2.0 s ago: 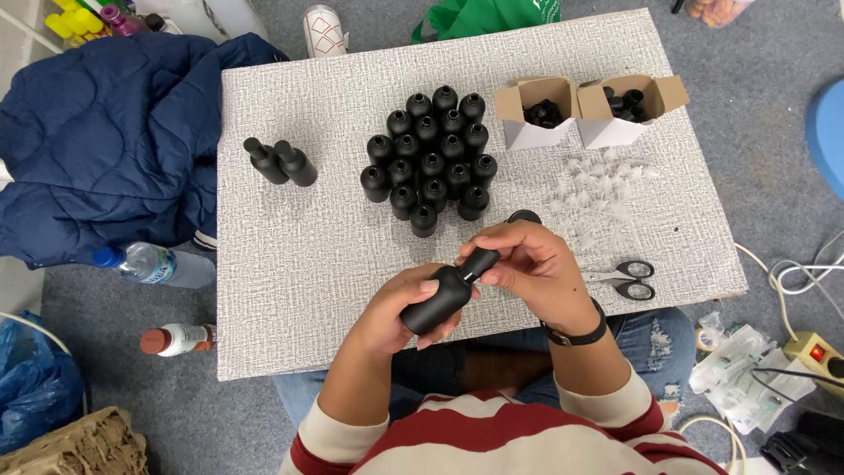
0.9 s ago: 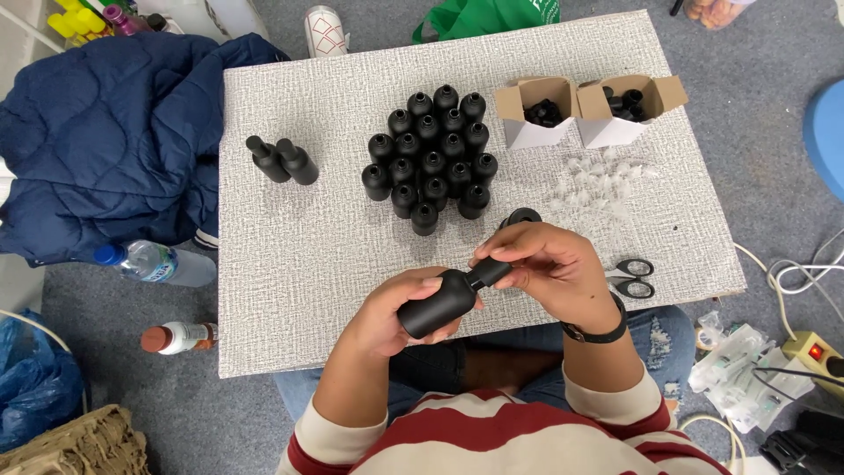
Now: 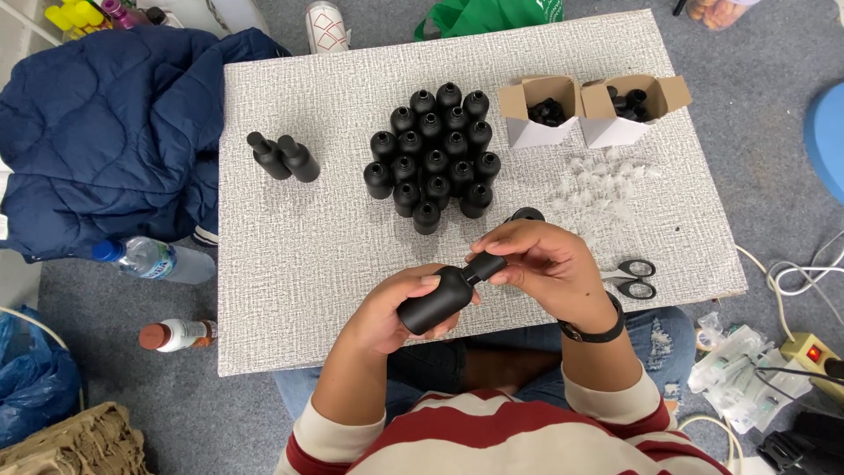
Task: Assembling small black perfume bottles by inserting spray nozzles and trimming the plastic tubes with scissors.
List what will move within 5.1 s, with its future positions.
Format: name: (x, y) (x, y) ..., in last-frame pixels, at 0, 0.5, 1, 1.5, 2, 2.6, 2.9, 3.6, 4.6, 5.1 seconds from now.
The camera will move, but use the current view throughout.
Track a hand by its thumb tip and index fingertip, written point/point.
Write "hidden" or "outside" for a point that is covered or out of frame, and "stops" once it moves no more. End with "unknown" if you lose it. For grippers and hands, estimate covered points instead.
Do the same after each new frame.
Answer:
black spray nozzle cap: (487, 265) (490, 269) (492, 278) (496, 282) (499, 281) (498, 283) (493, 288) (489, 299) (490, 292) (490, 290)
left hand: (431, 281)/(468, 292) (434, 281)/(468, 292) (436, 284)/(471, 291) (440, 285)/(472, 294) (443, 284)/(473, 293) (443, 284)/(466, 298) (433, 283)/(459, 303) stops
right hand: (496, 274)/(493, 251) (499, 276)/(496, 254) (499, 282)/(489, 266) (501, 284)/(493, 271) (502, 283)/(496, 271) (502, 285)/(492, 271) (496, 289)/(482, 277) (488, 303)/(478, 279) (495, 292)/(479, 278) (494, 282)/(475, 272)

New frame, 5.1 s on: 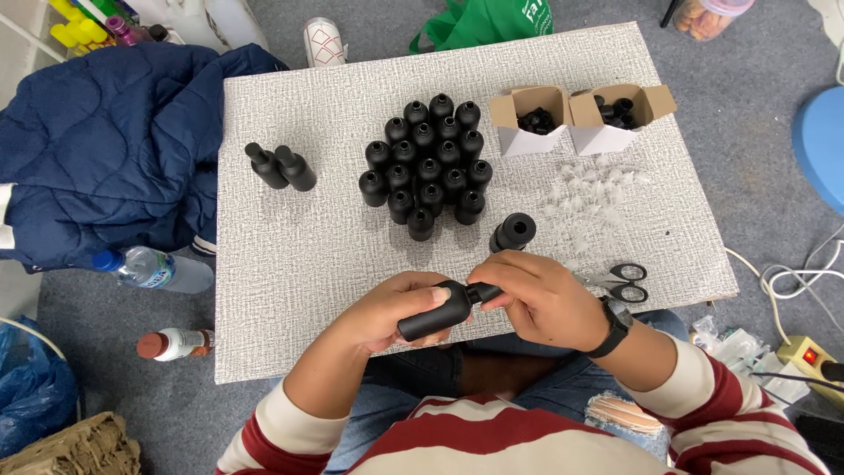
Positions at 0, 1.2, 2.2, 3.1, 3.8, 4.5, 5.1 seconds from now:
small black perfume bottle: (434, 311) (433, 309) (468, 236) (482, 261) (488, 273) (459, 236) (454, 271)
black spray nozzle cap: (485, 292) (480, 293) (470, 200) (475, 214) (477, 215) (468, 183) (491, 232)
left hand: (443, 290)/(454, 310) (451, 303)/(456, 311) (459, 242)/(458, 211) (471, 192)/(491, 227) (475, 192)/(491, 232) (457, 225)/(476, 216) (432, 232)/(467, 289)
right hand: (490, 285)/(471, 275) (478, 304)/(469, 277) (473, 259)/(473, 219) (493, 262)/(480, 237) (527, 242)/(462, 260) (488, 228)/(513, 168) (469, 234)/(497, 239)

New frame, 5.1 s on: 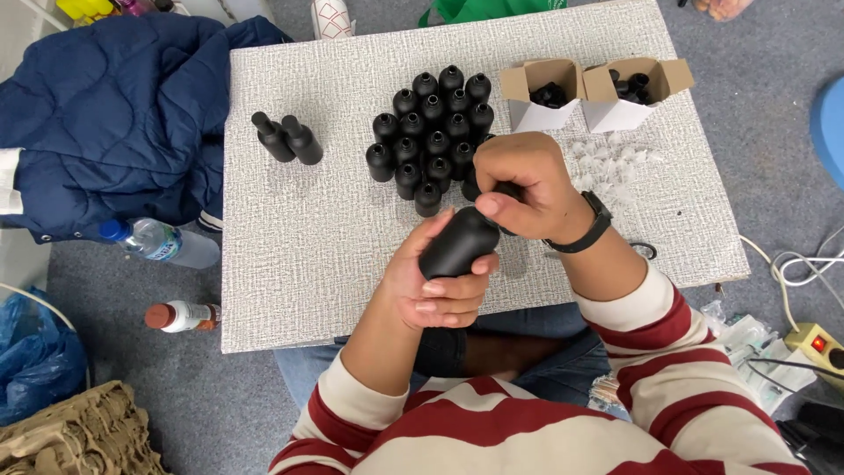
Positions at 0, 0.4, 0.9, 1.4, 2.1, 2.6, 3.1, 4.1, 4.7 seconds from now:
small black perfume bottle: (458, 244) (451, 252) (451, 259) (451, 265) (457, 255) (464, 242) (459, 215) (475, 242) (485, 271)
black spray nozzle cap: (496, 202) (485, 212) (485, 218) (484, 225) (489, 220) (493, 215) (480, 180) (476, 191) (480, 212)
left hand: (437, 206)/(471, 262) (432, 214)/(472, 265) (439, 224)/(475, 273) (452, 242)/(469, 279) (468, 247)/(470, 266) (481, 246)/(472, 249) (479, 233)/(455, 204) (476, 187)/(485, 170) (473, 210)/(499, 197)
right hand: (474, 202)/(502, 210) (475, 177)/(483, 219) (477, 182)/(483, 224) (473, 186)/(499, 232) (484, 184)/(507, 229) (491, 186)/(510, 223) (470, 182)/(473, 190) (477, 244)/(477, 212) (524, 239)/(464, 246)

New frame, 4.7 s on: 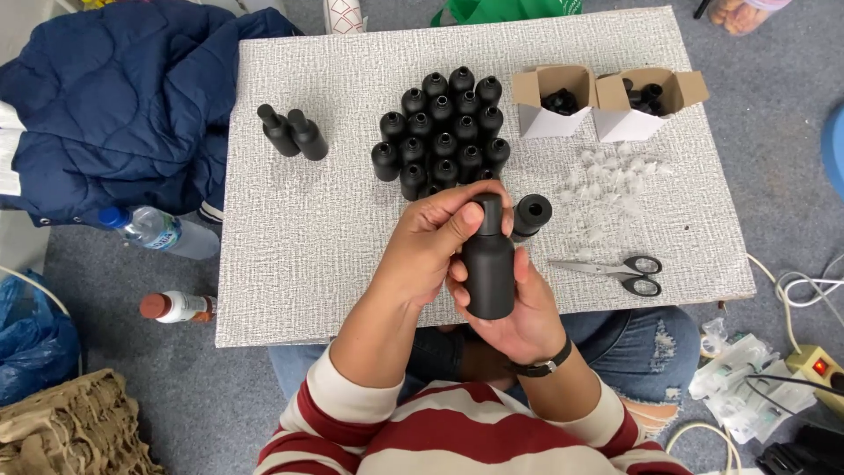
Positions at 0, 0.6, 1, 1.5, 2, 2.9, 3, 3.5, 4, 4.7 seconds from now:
small black perfume bottle: (488, 273) (488, 226) (455, 240) (467, 275) (459, 271) (437, 276) (435, 278) (453, 275) (472, 223) (489, 253)
black spray nozzle cap: (487, 214) (496, 173) (475, 187) (505, 228) (492, 233) (479, 255) (477, 256) (493, 259) (488, 181) (482, 208)
left hand: (480, 211)/(507, 199) (489, 222)/(495, 171) (449, 229)/(478, 224) (468, 248)/(489, 279) (475, 274)/(478, 274) (461, 277)/(455, 295) (460, 284)/(452, 295) (470, 296)/(466, 294) (496, 221)/(477, 198) (497, 232)/(483, 198)
right hand: (529, 243)/(468, 247) (503, 219)/(486, 199) (485, 201)/(515, 158) (472, 196)/(504, 241) (468, 203)/(500, 247) (476, 269)/(463, 233) (472, 270)/(459, 233) (489, 272)/(475, 241) (501, 220)/(496, 177) (464, 272)/(497, 237)

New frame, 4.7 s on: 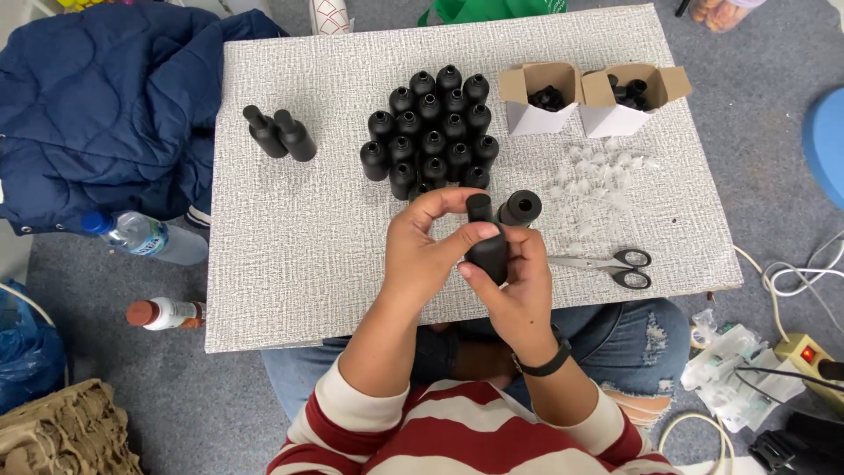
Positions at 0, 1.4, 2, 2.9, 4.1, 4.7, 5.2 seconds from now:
small black perfume bottle: (487, 253) (475, 261) (463, 257) (440, 297) (451, 301) (467, 290) (469, 234)
black spray nozzle cap: (479, 208) (476, 217) (464, 208) (478, 268) (488, 278) (496, 278) (462, 190)
left hand: (494, 232)/(479, 198) (474, 255)/(474, 223) (446, 234)/(459, 233) (454, 272)/(470, 297) (465, 305)/(472, 297) (479, 310)/(472, 276) (468, 231)/(470, 205)
right hand: (462, 272)/(494, 237) (487, 266)/(491, 229) (439, 292)/(485, 222) (483, 268)/(462, 250) (487, 290)/(476, 264) (496, 287)/(482, 263) (469, 266)/(493, 205)

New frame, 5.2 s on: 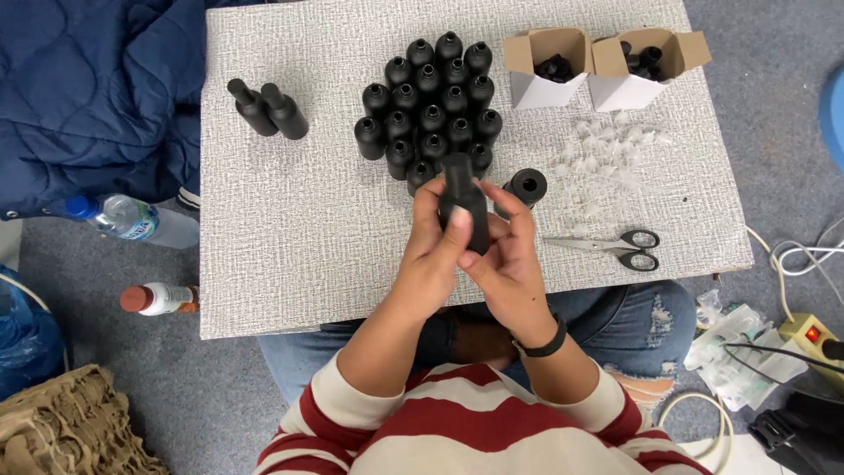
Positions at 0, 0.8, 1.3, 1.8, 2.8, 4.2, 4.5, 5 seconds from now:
small black perfume bottle: (464, 218) (479, 255) (484, 273) (500, 243) (475, 223) (466, 235) (465, 237) (472, 245)
black spray nozzle cap: (456, 170) (473, 206) (483, 215) (496, 188) (483, 166) (477, 181) (468, 181) (479, 194)
left hand: (463, 215)/(465, 186) (478, 202)/(497, 179) (485, 208)/(507, 213) (487, 264)/(485, 204) (475, 266)/(456, 183) (478, 277)/(456, 200) (481, 290)/(451, 191) (484, 292)/(463, 204)
right hand: (464, 252)/(490, 186) (486, 267)/(481, 227) (504, 270)/(481, 244) (533, 236)/(493, 224) (506, 235)/(510, 189) (490, 250)/(490, 201) (493, 249)/(486, 202) (478, 259)/(475, 213)

